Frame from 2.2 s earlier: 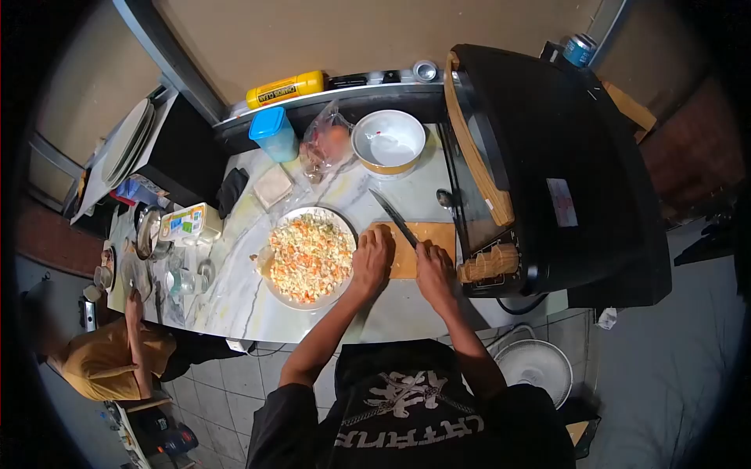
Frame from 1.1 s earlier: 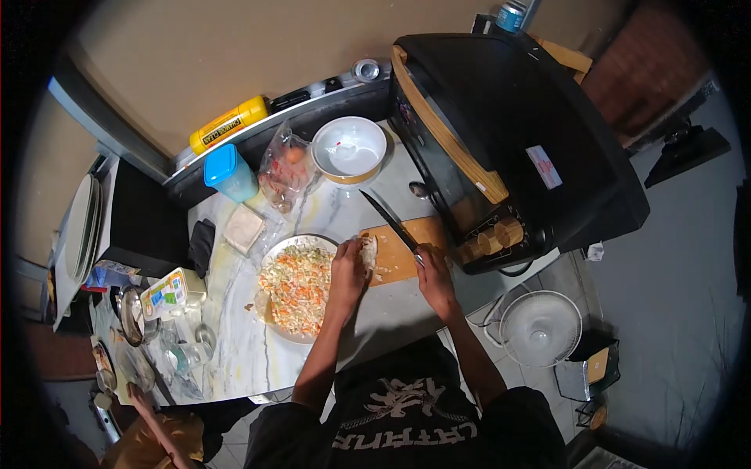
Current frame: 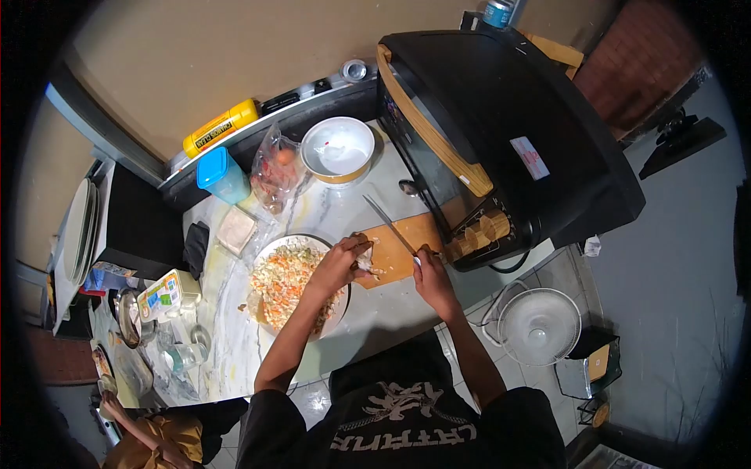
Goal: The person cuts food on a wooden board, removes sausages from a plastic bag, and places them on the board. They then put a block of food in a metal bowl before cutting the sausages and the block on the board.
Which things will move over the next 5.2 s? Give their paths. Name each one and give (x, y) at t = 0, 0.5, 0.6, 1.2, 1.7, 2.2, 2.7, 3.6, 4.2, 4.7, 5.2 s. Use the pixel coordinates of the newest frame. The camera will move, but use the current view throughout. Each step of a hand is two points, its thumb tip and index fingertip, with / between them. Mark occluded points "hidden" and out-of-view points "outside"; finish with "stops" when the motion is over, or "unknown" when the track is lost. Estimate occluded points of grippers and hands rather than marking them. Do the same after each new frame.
kitchen knife: (399, 236) (418, 238) (416, 239) (411, 252) (404, 258) (414, 261) (405, 261) (409, 256) (404, 257) (400, 264) (396, 260)
left hand: (366, 277)/(372, 242) (384, 267)/(371, 240) (388, 264)/(372, 239) (384, 262)/(368, 240) (390, 262)/(369, 241) (387, 267)/(367, 246) (377, 261)/(367, 243) (379, 261)/(368, 240) (388, 288)/(374, 233) (384, 298)/(370, 245) (398, 282)/(364, 251)
right hand: (416, 266)/(420, 257) (426, 273)/(428, 268) (425, 273)/(427, 270) (419, 281)/(419, 280) (413, 289)/(412, 287) (417, 295)/(420, 290) (411, 297)/(412, 284) (411, 294)/(413, 284) (411, 287)/(413, 280) (409, 287)/(403, 285) (414, 286)/(405, 292)

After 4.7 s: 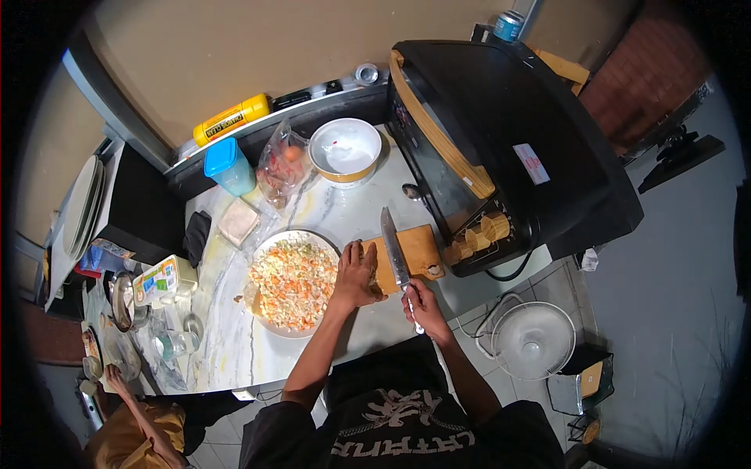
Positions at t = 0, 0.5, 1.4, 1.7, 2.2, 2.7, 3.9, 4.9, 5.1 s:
kitchen knife: (399, 265) (396, 260) (401, 262) (398, 265) (392, 269) (391, 272) (403, 269) (418, 297) (410, 283)
left hand: (381, 298)/(370, 244) (397, 281)/(365, 249) (405, 266)/(401, 258) (395, 257)/(387, 248) (389, 261)/(377, 259) (373, 270)/(370, 271) (397, 297)/(383, 249) (388, 301)/(379, 257) (386, 302)/(379, 257)
right hand: (407, 288)/(401, 286) (412, 287)/(403, 293) (423, 287)/(415, 293) (421, 290)/(413, 294) (413, 294)/(411, 303) (408, 294)/(406, 300) (416, 305)/(420, 297) (422, 316)/(420, 318) (413, 300)/(414, 302)

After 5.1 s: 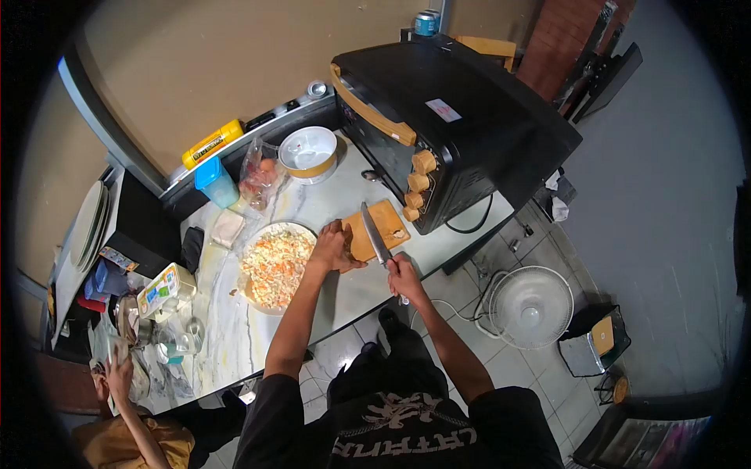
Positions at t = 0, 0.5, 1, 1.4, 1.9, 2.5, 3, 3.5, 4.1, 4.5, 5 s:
kitchen knife: (380, 249) (380, 248) (386, 266) (396, 284) (383, 255) (404, 294) (385, 251) (394, 286) (386, 268) (389, 277) (409, 296)
right hand: (386, 262)/(389, 266) (393, 277)/(393, 268) (397, 304)/(399, 287) (407, 316)/(413, 304) (394, 286)/(395, 271) (416, 323)/(422, 306) (396, 287)/(395, 271) (400, 321)/(399, 302) (395, 286)/(394, 293) (395, 296)/(403, 317) (425, 318)/(428, 330)

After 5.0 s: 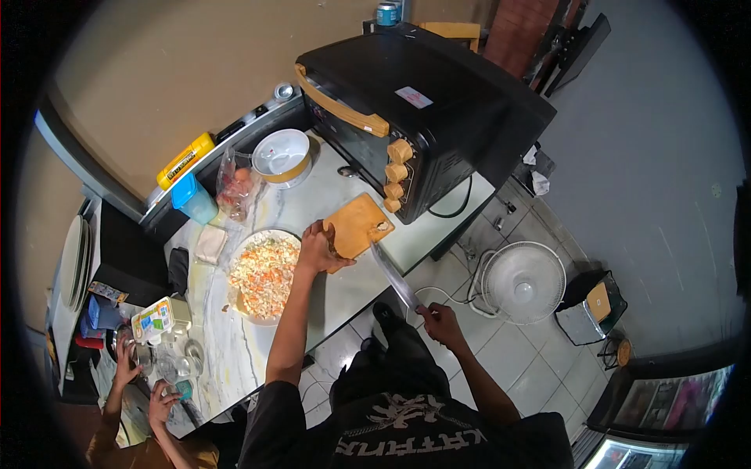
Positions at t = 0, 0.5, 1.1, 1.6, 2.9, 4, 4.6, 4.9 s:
kitchen knife: (401, 287) (381, 234) (363, 210) (362, 208) (344, 210) stops
clear plastic bag with red print: (237, 186) (237, 186) (237, 186) (237, 186) (237, 186) (230, 179) (279, 145) (310, 156)
left hand: (350, 263)/(332, 230) (367, 252)/(359, 227) (369, 262)/(339, 239) (373, 257)/(344, 234) (352, 248)/(333, 231) (217, 170)/(214, 173) (237, 143)/(238, 147) (266, 153)/(271, 154)
right hand: (420, 307)/(425, 319) (403, 264)/(406, 261) (388, 236)/(388, 229) (386, 229)/(386, 223) (363, 228)/(369, 229) (362, 230)/(368, 227) (354, 229)/(361, 220) (354, 203)/(340, 184)

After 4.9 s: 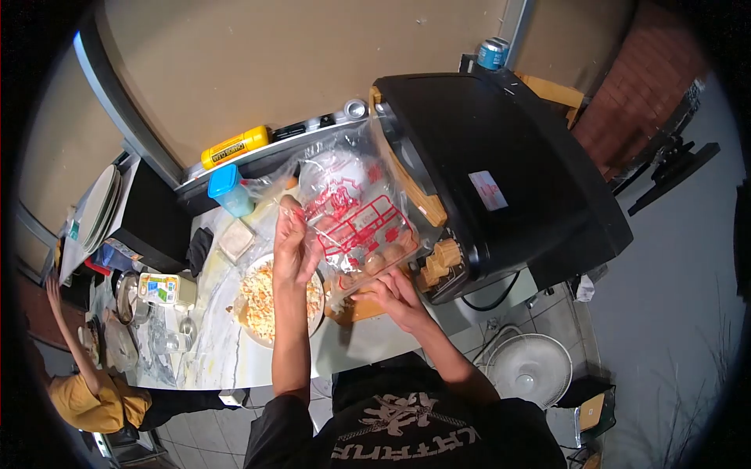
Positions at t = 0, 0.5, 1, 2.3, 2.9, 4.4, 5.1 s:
kitchen knife: (374, 274) (376, 285) (378, 301) stops
clear plastic bag with red print: (352, 213) (344, 247) (353, 254) (354, 253) (356, 252) (355, 254) (371, 257)
left hand: (292, 217)/(300, 215) (257, 253)/(283, 249) (291, 257)/(298, 251) (312, 263)/(331, 255) (321, 271)/(334, 265) (319, 274)/(321, 266) (312, 261)/(323, 264)
right hand: (378, 290)/(372, 260) (386, 280)/(384, 259) (402, 266)/(390, 254) (398, 256)/(394, 255) (400, 255)/(394, 252) (385, 277)/(382, 268) (380, 296)/(374, 278)

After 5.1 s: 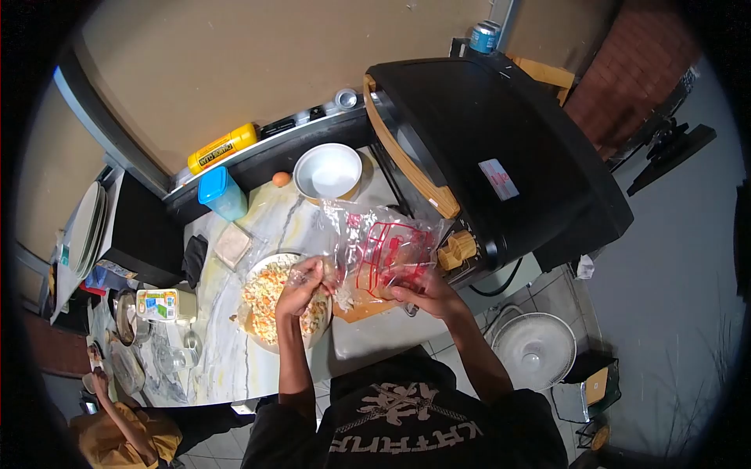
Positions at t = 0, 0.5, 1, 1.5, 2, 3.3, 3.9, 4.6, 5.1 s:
handful of round brown sausages: hidden (323, 290) (332, 276) (329, 280) (331, 275) (316, 280) (320, 284) (344, 291) (353, 290)
left hand: (318, 263)/(330, 264) (322, 281)/(343, 275) (331, 274)/(344, 270) (334, 283)/(336, 282) (346, 285)/(347, 278) (304, 264)/(320, 261) (305, 267)/(323, 259) (326, 271)/(348, 265) (334, 266)/(365, 255)
right hand: (393, 293)/(386, 275) (403, 295)/(394, 272) (405, 305)/(396, 279) (397, 302)/(393, 268) (402, 292)/(401, 266) (398, 292)/(392, 263) (409, 279)/(402, 266) (400, 255)/(405, 260) (405, 253)/(415, 256)

